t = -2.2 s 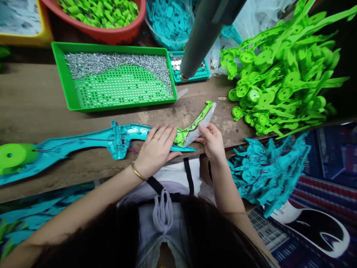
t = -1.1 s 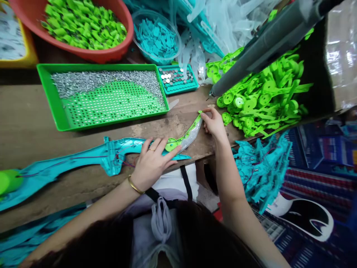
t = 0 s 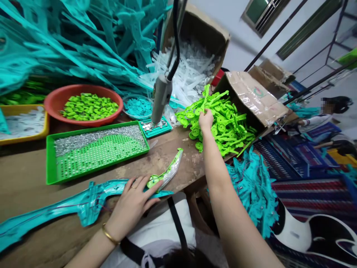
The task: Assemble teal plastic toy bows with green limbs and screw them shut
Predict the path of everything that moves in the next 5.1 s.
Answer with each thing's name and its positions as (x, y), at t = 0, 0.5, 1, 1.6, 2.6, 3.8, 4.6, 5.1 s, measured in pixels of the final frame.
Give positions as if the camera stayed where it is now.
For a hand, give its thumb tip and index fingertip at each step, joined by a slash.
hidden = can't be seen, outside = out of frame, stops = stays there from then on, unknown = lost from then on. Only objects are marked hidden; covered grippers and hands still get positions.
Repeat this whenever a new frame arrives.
green limb cover with round hub: (204, 104) (177, 154) (166, 165) (166, 171) (170, 171) (181, 168) (186, 170) (186, 170)
left hand: (157, 197)/(162, 182) (164, 174)/(163, 163) (151, 174)/(152, 169) (148, 199)/(146, 187) (161, 200)/(161, 188) (170, 181)/(168, 181) (161, 187)/(155, 184) (161, 187)/(157, 183)
right hand: (201, 112)/(203, 109) (175, 176)/(178, 169) (161, 188)/(156, 165) (157, 198)/(152, 179) (181, 154)/(184, 151) (168, 178)/(169, 174) (165, 186)/(167, 177) (163, 195)/(163, 177)

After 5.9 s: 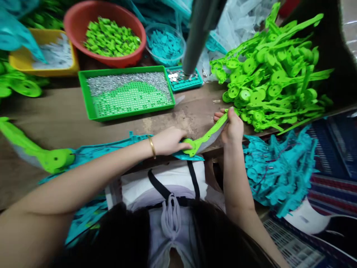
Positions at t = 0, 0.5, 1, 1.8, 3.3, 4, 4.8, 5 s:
teal toy bow body with green limbs: (137, 141) (140, 144) (145, 139) stops
translucent plastic blade insert: (211, 138) (205, 134) stops
green limb cover with round hub: (207, 135) (184, 135) (174, 137) stops
left hand: (190, 146)/(185, 141) (126, 137)/(127, 138) (141, 143)/(146, 141) (139, 145)/(145, 141) (146, 146)/(154, 144) (145, 144)/(146, 142) (144, 147)/(146, 142) (143, 146)/(149, 143)
right hand: (232, 105)/(224, 110) (160, 163)/(167, 161) (159, 164)/(162, 165) (147, 129)/(140, 129) (150, 135)/(146, 137) (149, 136)/(148, 137) (150, 144)/(153, 143) (151, 142)/(153, 141)

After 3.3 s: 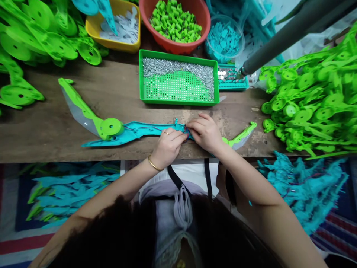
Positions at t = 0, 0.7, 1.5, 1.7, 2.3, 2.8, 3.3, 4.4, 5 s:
left hand: (185, 138)/(189, 137) (183, 136)/(185, 134) (183, 139)/(186, 134) (183, 138)/(187, 136) (189, 134)/(188, 134) (190, 134)/(193, 133) (192, 132)/(192, 133) (196, 134)/(191, 135) (193, 136)/(193, 135)
right hand: (190, 128)/(183, 129) (192, 130)/(190, 130) (189, 138)/(188, 136) (189, 136)/(188, 135) (197, 135)/(197, 135) (198, 134)/(194, 131) (197, 134)/(195, 134) (198, 136)/(195, 134) (199, 132)/(198, 131)

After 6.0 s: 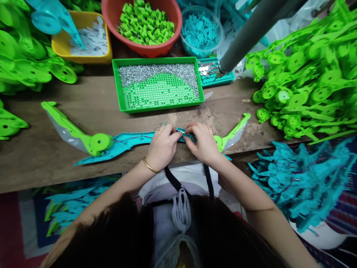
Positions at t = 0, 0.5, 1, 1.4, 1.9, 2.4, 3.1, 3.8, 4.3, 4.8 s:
right hand: (185, 136)/(184, 134) (184, 139)/(184, 136) (186, 136)/(184, 136) (186, 134)/(185, 135) (185, 134)/(182, 133) (186, 133)/(185, 134) (192, 152)/(189, 143) (195, 142)/(192, 139) (189, 148)/(186, 138) (185, 139)/(184, 131)

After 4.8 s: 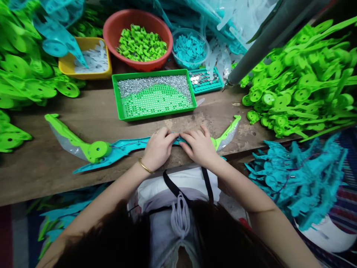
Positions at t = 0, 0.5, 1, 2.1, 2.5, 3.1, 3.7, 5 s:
left hand: (174, 139)/(178, 135) (173, 139)/(179, 136) (183, 145)/(185, 139) (182, 147)/(186, 146) (185, 149)/(185, 146) (183, 147)/(185, 145) (182, 146)/(184, 143) (183, 146)/(185, 137)
right hand: (181, 143)/(180, 135) (190, 141)/(188, 138) (186, 146)/(186, 140) (195, 147)/(195, 148) (197, 147)/(197, 145) (200, 150)/(199, 147) (200, 147)/(199, 147) (198, 147)/(198, 144)

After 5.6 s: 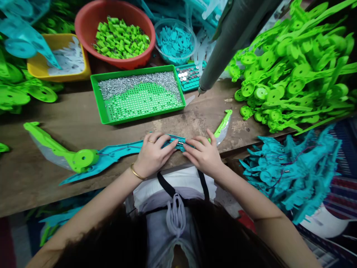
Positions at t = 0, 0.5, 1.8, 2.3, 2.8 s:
left hand: (173, 149)/(177, 142) (152, 139)/(156, 132) outside outside outside
right hand: (185, 154)/(183, 147) (192, 149)/(192, 148) (196, 138)/(193, 136) (154, 109)/(155, 109) (98, 46)/(99, 46)

